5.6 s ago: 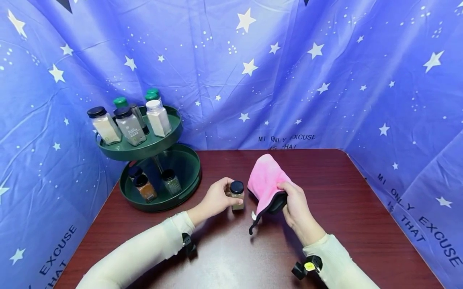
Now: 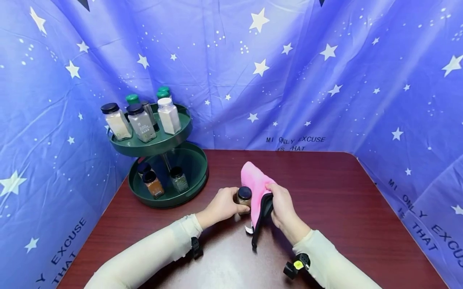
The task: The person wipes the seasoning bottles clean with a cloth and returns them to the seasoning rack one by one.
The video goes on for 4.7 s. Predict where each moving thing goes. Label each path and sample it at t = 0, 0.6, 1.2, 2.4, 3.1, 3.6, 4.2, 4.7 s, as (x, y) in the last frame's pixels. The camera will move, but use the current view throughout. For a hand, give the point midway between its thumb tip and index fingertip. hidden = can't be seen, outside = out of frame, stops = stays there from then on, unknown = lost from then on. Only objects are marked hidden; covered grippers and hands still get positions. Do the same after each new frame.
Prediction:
pink cloth with black trim: (258, 195) (257, 199) (258, 192) (261, 191) (265, 190) (265, 189) (259, 186) (255, 186)
right hand: (269, 187) (269, 194) (273, 190) (275, 184) (280, 183) (281, 184) (276, 181) (270, 184)

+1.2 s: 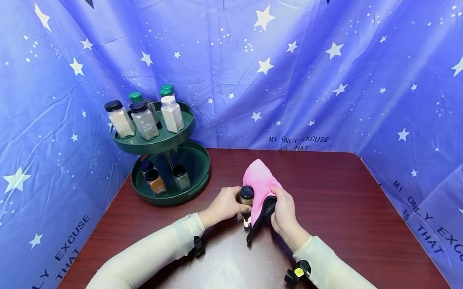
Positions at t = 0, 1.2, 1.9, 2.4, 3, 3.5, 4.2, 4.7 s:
right hand: (276, 190) (279, 184) (284, 184) (284, 184) (279, 181) (273, 184) (274, 187) (272, 192)

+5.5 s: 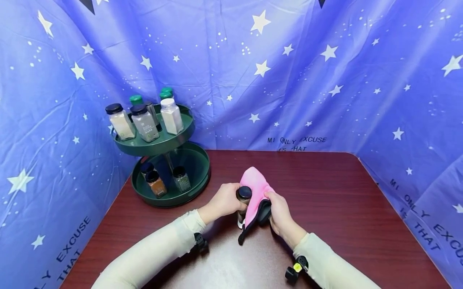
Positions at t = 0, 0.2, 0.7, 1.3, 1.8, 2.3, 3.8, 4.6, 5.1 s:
pink cloth with black trim: (257, 198) (258, 196) (258, 194) (260, 188) (265, 184) (265, 188) (262, 187) (255, 199) (260, 188)
right hand: (270, 193) (270, 190) (271, 191) (275, 184) (285, 179) (283, 185) (278, 183) (268, 195) (274, 185)

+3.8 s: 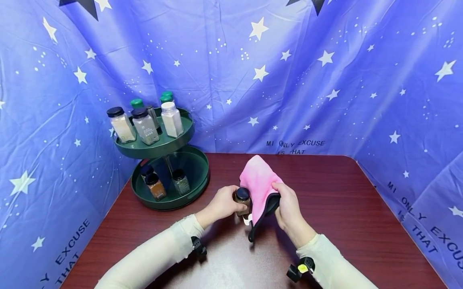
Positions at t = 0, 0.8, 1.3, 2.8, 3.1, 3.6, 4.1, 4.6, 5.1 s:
pink cloth with black trim: (261, 189) (254, 201) (258, 190) (256, 201) (258, 189) (256, 204) (262, 191) (267, 189) (269, 188)
right hand: (277, 185) (267, 198) (272, 187) (269, 194) (272, 187) (268, 201) (279, 188) (286, 187) (287, 184)

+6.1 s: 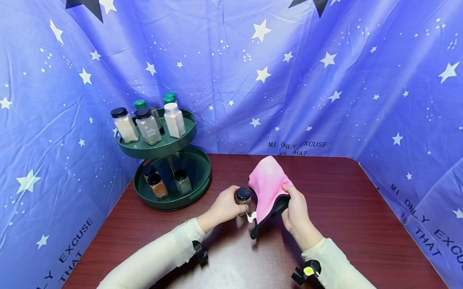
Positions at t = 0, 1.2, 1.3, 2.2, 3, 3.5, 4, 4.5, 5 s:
pink cloth with black trim: (269, 188) (256, 189) (255, 189) (257, 189) (258, 189) (257, 201) (256, 197) (260, 188) (257, 203)
right hand: (288, 185) (271, 186) (269, 187) (270, 186) (272, 184) (270, 195) (269, 193) (274, 186) (269, 196)

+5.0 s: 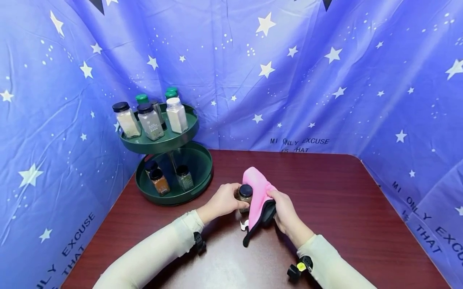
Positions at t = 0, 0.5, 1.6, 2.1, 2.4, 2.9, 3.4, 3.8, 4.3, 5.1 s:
black-capped glass seasoning bottle with tan powder: (245, 199) (245, 200) (242, 196) (240, 186) (241, 179) (244, 178) (243, 178) (245, 177) (242, 177) (242, 173)
pink cloth with black trim: (259, 199) (263, 186) (270, 184) (269, 185) (266, 186) (263, 184) (261, 188) (261, 194) (266, 184) (264, 188)
left hand: (254, 201) (253, 201) (251, 198) (249, 187) (251, 182) (253, 180) (253, 181) (254, 180) (250, 178) (252, 175)
right hand: (271, 193) (280, 184) (286, 183) (285, 186) (282, 187) (279, 183) (274, 183) (276, 187) (281, 183) (280, 180)

